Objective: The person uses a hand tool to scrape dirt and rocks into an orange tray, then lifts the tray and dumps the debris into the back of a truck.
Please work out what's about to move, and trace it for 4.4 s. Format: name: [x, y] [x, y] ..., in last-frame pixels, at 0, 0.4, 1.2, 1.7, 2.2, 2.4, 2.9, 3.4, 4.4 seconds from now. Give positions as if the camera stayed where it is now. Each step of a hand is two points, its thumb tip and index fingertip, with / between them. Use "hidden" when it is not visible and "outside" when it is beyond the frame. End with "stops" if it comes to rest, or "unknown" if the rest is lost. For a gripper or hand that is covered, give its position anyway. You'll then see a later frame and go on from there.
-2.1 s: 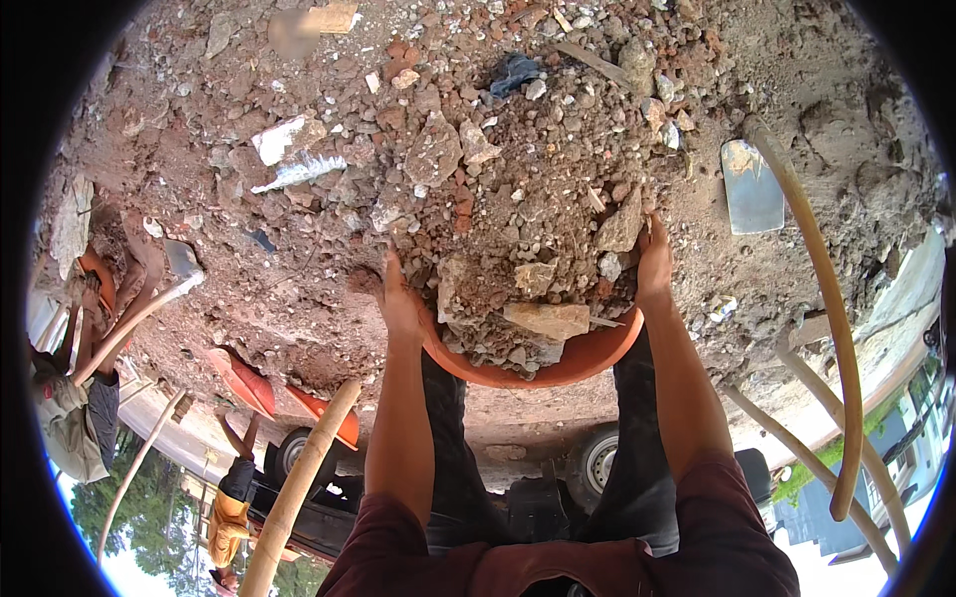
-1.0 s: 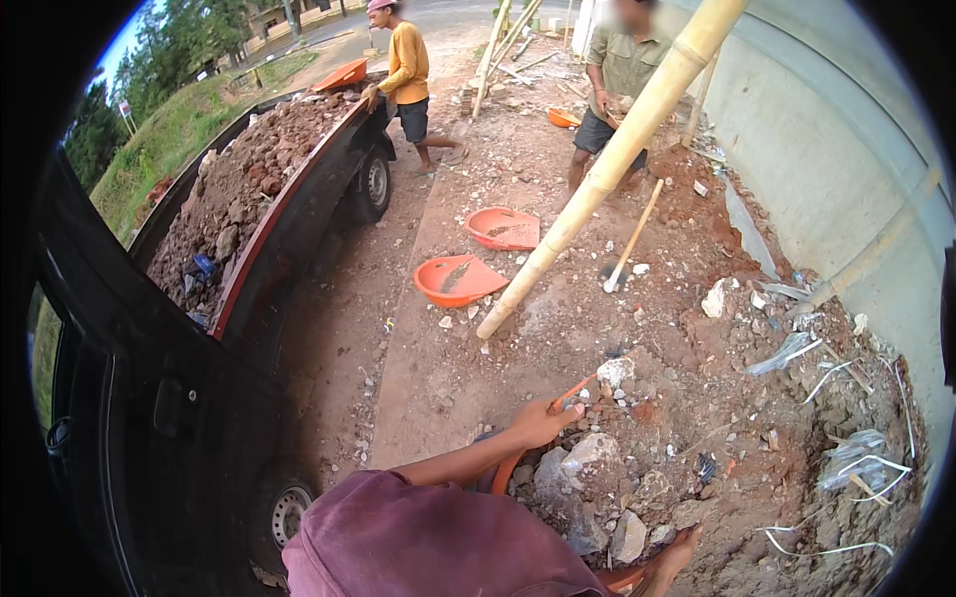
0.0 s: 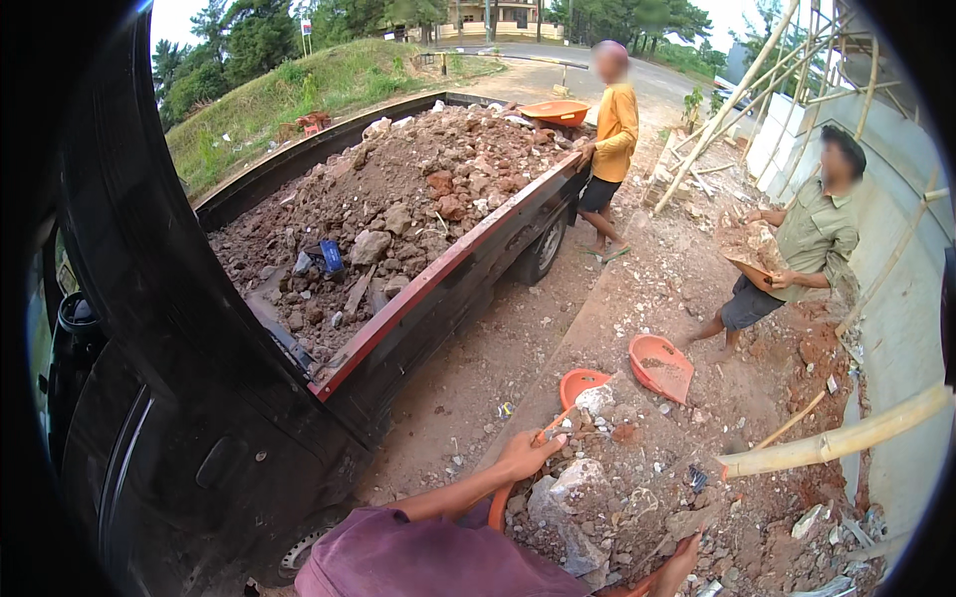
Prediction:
orange plastic scoop tray: [595, 515] [585, 420] [380, 198] [358, 199] [331, 194] [326, 202] [298, 226] [338, 200] [407, 302]
left hand: [565, 438]/[544, 451] [518, 370]/[513, 387] [399, 286]/[384, 309] [398, 296]/[392, 322] [404, 298]/[394, 323] [404, 302]/[394, 327] [400, 295]/[388, 320] [400, 293]/[385, 315] [442, 435]/[415, 457]
right hand: [702, 535]/[700, 520] [679, 417]/[666, 424] [399, 190]/[402, 200] [376, 197]/[379, 203] [300, 160]/[312, 158] [294, 182]/[309, 179] [286, 269]/[288, 246] [297, 190]/[320, 174] [509, 201]/[432, 214]

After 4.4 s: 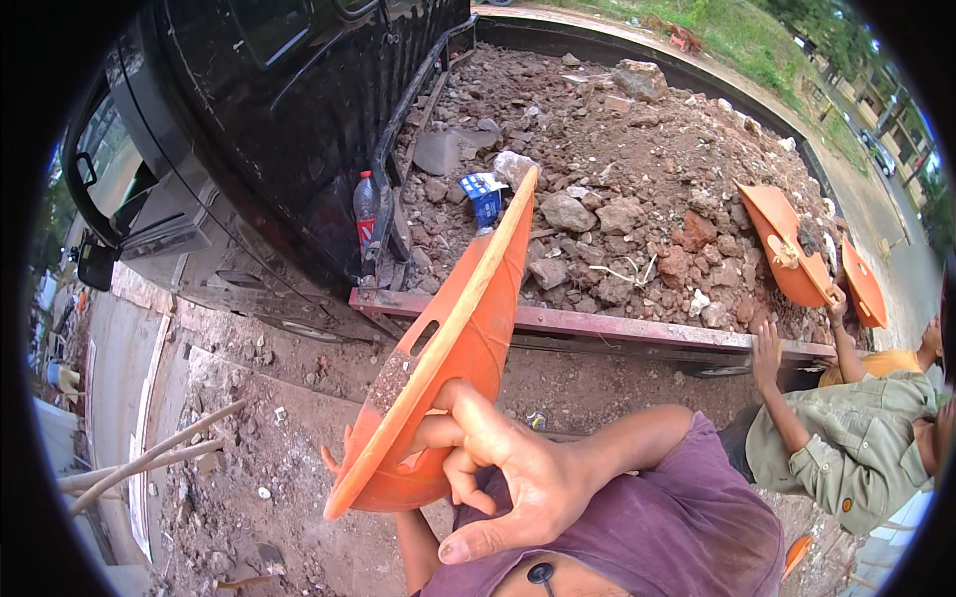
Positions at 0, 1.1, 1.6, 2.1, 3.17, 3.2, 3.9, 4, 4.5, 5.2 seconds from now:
orange plastic scoop tray: [445, 358] [295, 583] [296, 580] [324, 589] [380, 589] [375, 590] outside stops
hoe with wooden handle: hidden [248, 587] [248, 587] [248, 587] [262, 596] [253, 587] outside outside outside outside
left hand: [357, 454]/[341, 432] outside [336, 595]/outside outside [394, 586]/[403, 581] [384, 585]/[394, 580] outside outside outside outside
right hand: [449, 549]/[408, 422] [247, 578]/[256, 573] [256, 548]/[260, 545] [283, 558]/[287, 552] [275, 587]/[268, 585] [260, 582]/[253, 579] outside/[285, 596] outside outside outside

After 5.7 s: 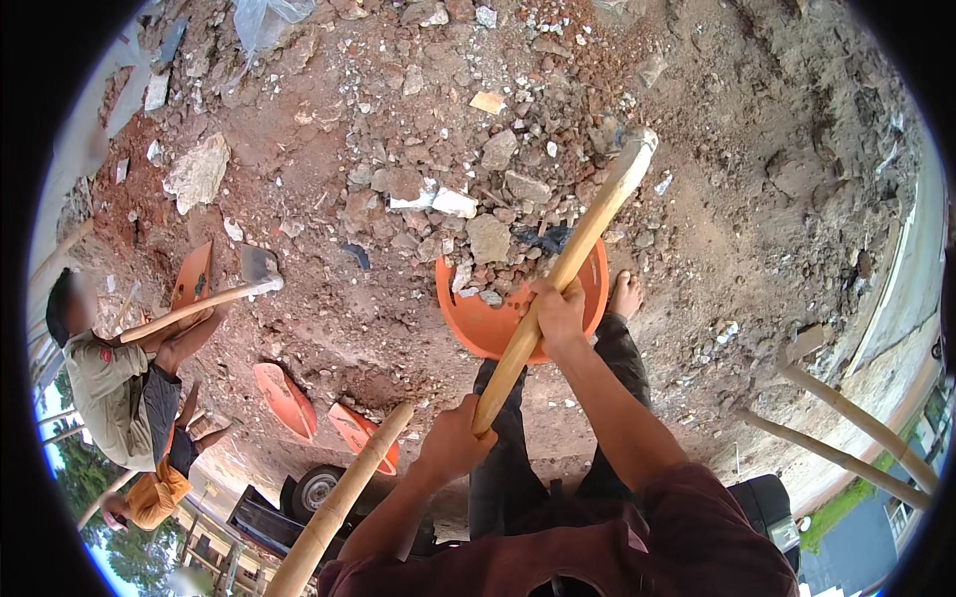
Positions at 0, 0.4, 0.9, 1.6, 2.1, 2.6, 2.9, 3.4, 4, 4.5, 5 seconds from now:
hoe with wooden handle: [571, 266] [606, 177] [566, 191] [480, 165] [552, 265] [613, 202] [578, 248] [568, 352] [661, 253] [585, 322] [543, 334]
left hand: [492, 433]/[477, 415] [525, 370]/[510, 368] [598, 367]/[590, 355] [555, 296]/[545, 290] [608, 418]/[600, 412] [601, 365]/[589, 361] [570, 388]/[558, 377] [512, 509]/[502, 504] [603, 349]/[594, 334] [529, 443]/[516, 429] [506, 406]/[497, 395]
right hand: [536, 283]/[544, 281] [545, 231]/[554, 225] [550, 239]/[556, 240] [479, 105]/[496, 127] [549, 277]/[556, 290] [629, 175]/[617, 206] [577, 210]/[580, 237] [545, 352]/[546, 377] [686, 191]/[678, 206] [572, 286]/[571, 297] [563, 261]/[565, 266]

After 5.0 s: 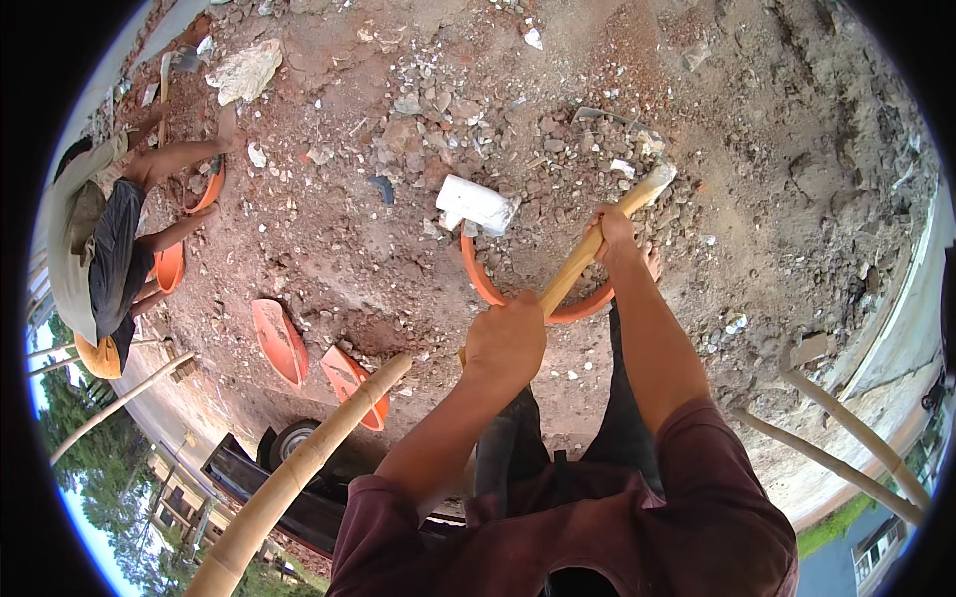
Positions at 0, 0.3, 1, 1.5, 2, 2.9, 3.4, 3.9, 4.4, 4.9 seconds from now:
hoe with wooden handle: [586, 251] [605, 249] [549, 359] [760, 200] [771, 189] stops
white pipe piece with clear plastic wrap: [475, 204] [475, 204] [475, 204] [475, 204] [475, 204] [475, 204] [475, 204] [475, 204] [464, 203] [512, 260]
left hand: [534, 329]/[526, 318] [555, 371]/[542, 356] [461, 483]/[452, 470] [730, 505]/[743, 454] [482, 410]/[481, 401] [465, 382]/[478, 383] [548, 411]/[530, 397] [542, 401]/[517, 397] [483, 188]/[440, 218] [530, 276]/[476, 254]
right hand: [597, 209]/[599, 214] [599, 219]/[601, 226] [525, 352]/[534, 350] [777, 257]/[780, 250] [724, 317]/[729, 305] [709, 366]/[710, 368] [682, 409]/[689, 404] [663, 423]/[677, 410] [595, 413]/[623, 392] [594, 410]/[620, 396]

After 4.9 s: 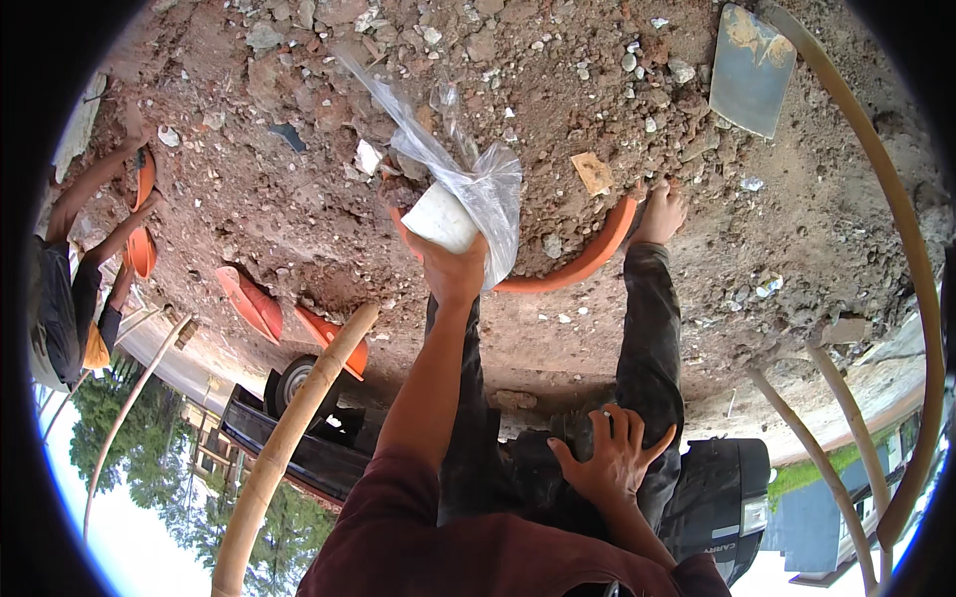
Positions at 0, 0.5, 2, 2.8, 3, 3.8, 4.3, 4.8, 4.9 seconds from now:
orange plastic scoop tray: [526, 224] [526, 224] outside [485, 558] [459, 547] [443, 525] [444, 489] [385, 564] [388, 567]
white pipe piece with clear plastic wrap: [456, 209] [442, 231] outside [484, 533] [464, 518] [457, 475] [452, 487] [360, 515] [367, 544]
left hand: [480, 235]/[395, 216] [346, 171]/[371, 181] outside [425, 564]/[429, 538] [424, 560]/[425, 535] [416, 542]/[422, 520] [409, 518]/[431, 501] [419, 575]/[405, 559] [432, 580]/[422, 572]
right hand: [557, 442]/[598, 420] [656, 210]/[644, 219] outside outside [455, 596]/[477, 580] [431, 555]/[454, 543] [422, 503]/[440, 482] [335, 593]/[335, 576] outside/[330, 585]

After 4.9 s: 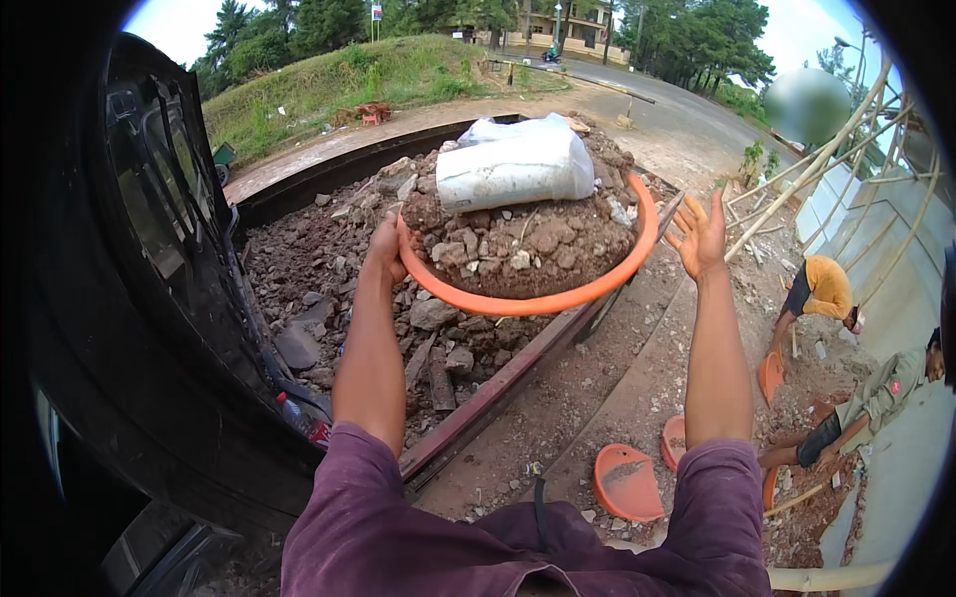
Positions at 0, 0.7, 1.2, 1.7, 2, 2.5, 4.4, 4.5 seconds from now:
orange plastic scoop tray: [526, 239] [441, 249] [479, 269] [473, 260] [469, 252] [634, 417] outside outside
white pipe piece with clear plastic wrap: [515, 167] [399, 184] [399, 184] [399, 184] [399, 184] [399, 184] hidden hidden
left hand: [405, 222]/[436, 235] [451, 189]/[435, 189] [500, 260]/[492, 253] [492, 270]/[481, 258] [455, 246]/[433, 229] [554, 389]/[552, 388] outside outside
right hand: [715, 211]/[686, 221] outside [613, 558]/[606, 566] outside outside outside outside outside

